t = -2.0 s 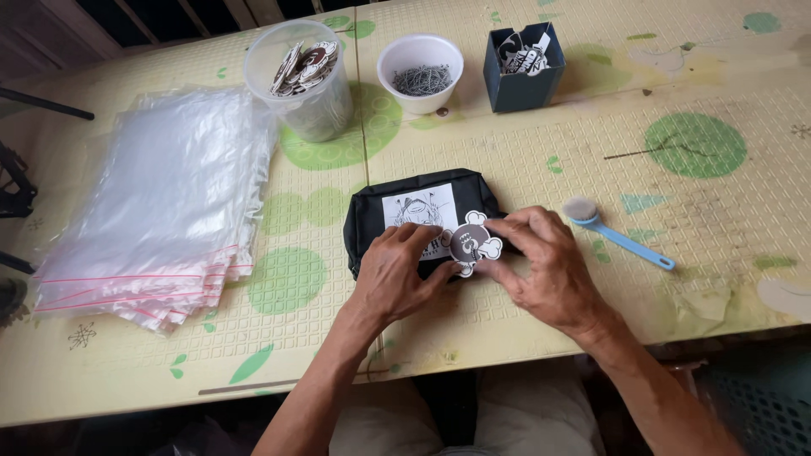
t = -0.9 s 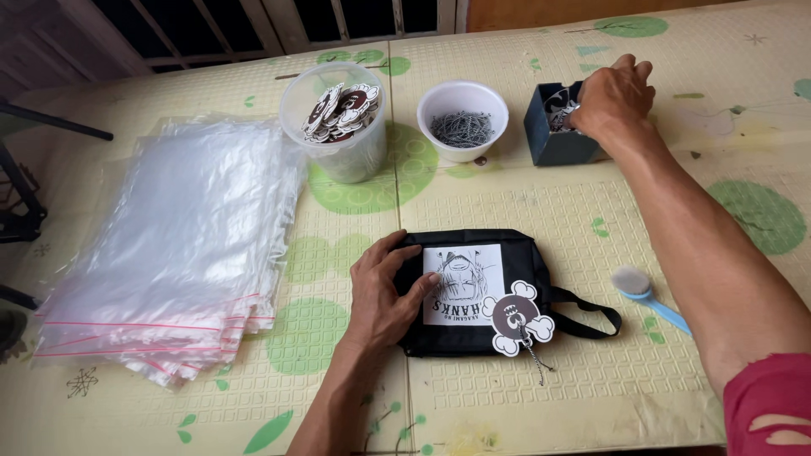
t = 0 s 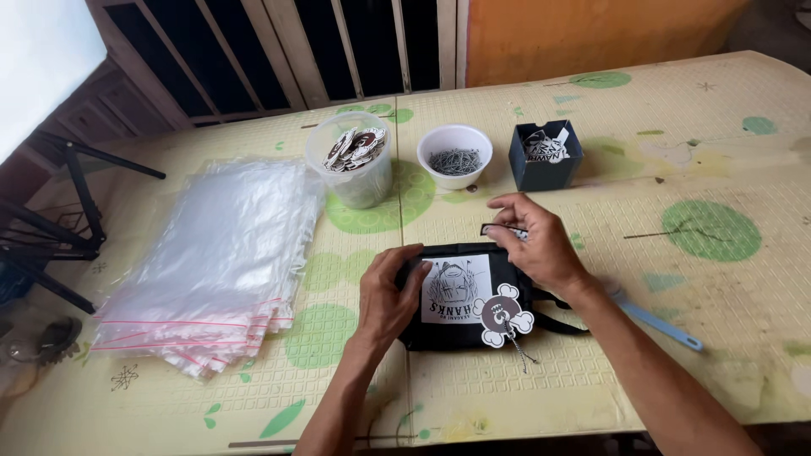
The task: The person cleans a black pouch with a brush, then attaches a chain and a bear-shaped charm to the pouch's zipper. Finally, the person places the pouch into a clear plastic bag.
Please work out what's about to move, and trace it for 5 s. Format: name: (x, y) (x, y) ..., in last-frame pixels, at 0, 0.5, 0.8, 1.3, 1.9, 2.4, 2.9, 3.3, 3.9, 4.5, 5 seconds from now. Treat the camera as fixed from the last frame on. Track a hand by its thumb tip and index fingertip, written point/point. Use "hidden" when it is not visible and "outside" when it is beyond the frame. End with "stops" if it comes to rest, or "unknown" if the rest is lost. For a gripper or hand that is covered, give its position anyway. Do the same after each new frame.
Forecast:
CHIPIND logo sticker: (504, 232) (485, 269) (487, 264) (481, 272) (470, 261) (472, 263) (484, 259) (482, 253) (472, 252) (462, 244) (442, 272)
left hand: (429, 264)/(424, 246) (462, 259)/(463, 245) (452, 257)/(455, 251) (458, 261)/(462, 256) (460, 268)/(454, 260) (453, 263)/(450, 261) (456, 263)/(451, 261) (459, 269)/(448, 261) (442, 271)/(441, 259) (434, 254)/(431, 245) (428, 263)/(425, 253)
right hand: (491, 230)/(489, 201) (477, 261)/(475, 252) (485, 262)/(480, 250) (482, 275)/(476, 251) (471, 260)/(468, 247) (465, 282)/(464, 255) (468, 271)/(469, 255) (473, 266)/(471, 247) (471, 266)/(467, 251) (471, 266)/(470, 249) (469, 276)/(460, 260)

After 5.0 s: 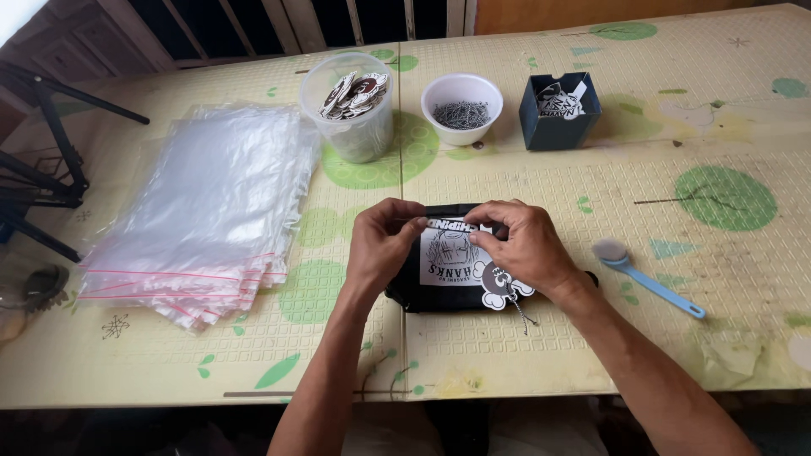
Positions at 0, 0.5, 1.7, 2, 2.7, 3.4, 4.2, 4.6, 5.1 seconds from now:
black pouch: (455, 258) (457, 258) (461, 256) (466, 256) (496, 260) (518, 270) (548, 267) (527, 263) (524, 269)
white printed thank-you card: (454, 253) (451, 257) (412, 303) (412, 303) (412, 303) (412, 303) (543, 310) (523, 315) (521, 308)
brown and white charm with chain: (501, 280) (501, 280) (501, 280) (501, 280) (501, 280) (501, 280) (598, 299) (579, 296) (568, 296)
CHIPIND logo sticker: (451, 225) (443, 265) (399, 301) (399, 301) (399, 301) (399, 301) (525, 305) (503, 311) (503, 306)
clear plastic zip bag: (208, 201) (208, 201) (208, 201) (202, 203) (216, 213) (346, 266) (377, 265) (362, 268) (373, 270)
left hand: (428, 222)/(425, 211) (408, 237)/(400, 225) (387, 225)/(383, 210) (247, 206)/(250, 200) (242, 219)/(234, 223) (378, 263)/(380, 265) (404, 247)/(414, 238) (418, 251)/(427, 243) (429, 249)/(436, 246)
right hand: (470, 237)/(462, 220) (461, 260)/(452, 236) (533, 248)/(527, 242) (533, 249)/(530, 242) (571, 262)/(560, 238) (600, 267)/(583, 245) (627, 264)/(624, 233) (605, 253)/(598, 221) (596, 252)/(584, 225)

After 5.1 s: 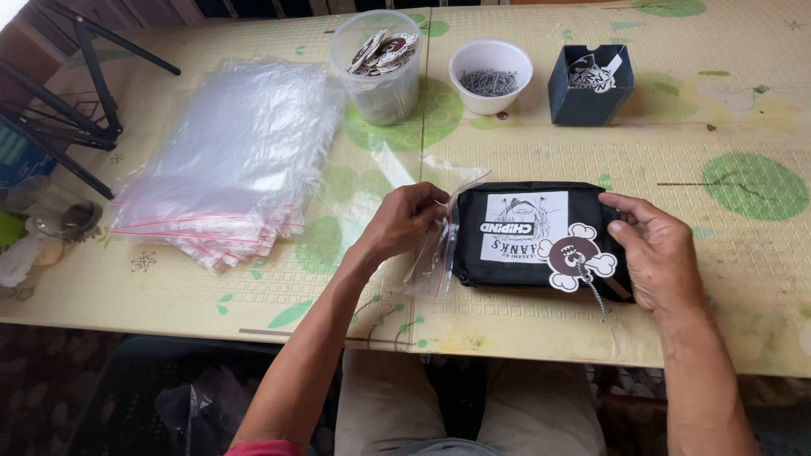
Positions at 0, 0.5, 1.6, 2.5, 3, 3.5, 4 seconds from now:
black pouch: (535, 238) (483, 232) (455, 223) (475, 240) (461, 244) (455, 225) (416, 211)
white printed thank-you card: (525, 227) (481, 224) (489, 204) (485, 222) (483, 233) (460, 211) (398, 195)
brown and white charm with chain: (575, 257) (521, 255) (499, 244) (511, 263) (509, 274) (491, 247) (421, 223)
CHIPIND logo sticker: (508, 228) (466, 224) hidden hidden (466, 237) (448, 211) (387, 195)
clear plastic zip bag: (387, 220) (389, 219) (393, 213) (407, 222) (409, 224) (414, 233) (399, 224)
left hand: (442, 209)/(449, 207) (443, 206)/(448, 198) (479, 203)/(482, 194) (519, 197)/(514, 207) (528, 163)/(530, 165) (439, 159)/(426, 139) (511, 308)/(461, 282)
right hand: (609, 224)/(600, 197) (553, 226)/(547, 198) (530, 213)/(521, 205) (556, 245)/(552, 230) (537, 244)/(538, 232) (525, 225)/(528, 215) (484, 186)/(511, 224)

